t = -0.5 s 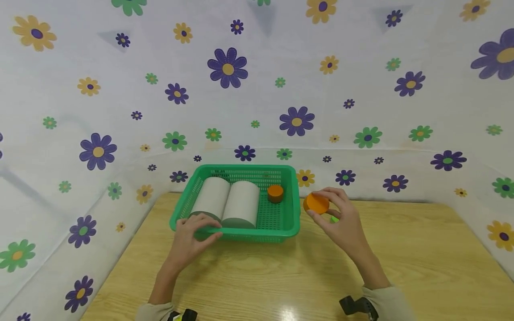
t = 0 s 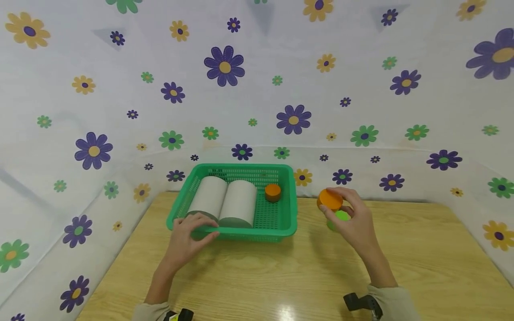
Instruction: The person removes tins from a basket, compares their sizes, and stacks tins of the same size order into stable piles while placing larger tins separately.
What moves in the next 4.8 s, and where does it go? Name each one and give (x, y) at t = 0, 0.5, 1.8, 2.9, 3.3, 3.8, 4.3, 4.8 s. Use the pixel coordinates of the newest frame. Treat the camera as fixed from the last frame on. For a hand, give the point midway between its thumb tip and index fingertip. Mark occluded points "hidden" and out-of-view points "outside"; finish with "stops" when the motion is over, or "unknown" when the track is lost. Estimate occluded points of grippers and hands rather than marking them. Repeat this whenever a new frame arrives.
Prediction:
orange-lidded tin: (329, 201) (342, 199) (341, 210) stops
right hand: (324, 198) (339, 197) (339, 205) (336, 208) (337, 208) (337, 208) (338, 205) (337, 199)

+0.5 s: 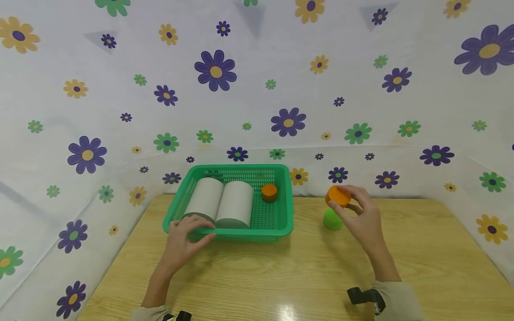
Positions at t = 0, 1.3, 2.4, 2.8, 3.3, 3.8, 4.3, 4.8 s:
orange-lidded tin: (337, 197) (337, 208) stops
right hand: (334, 195) (335, 204) (332, 206) (332, 206) (333, 206) (333, 203) (332, 197) (322, 199)

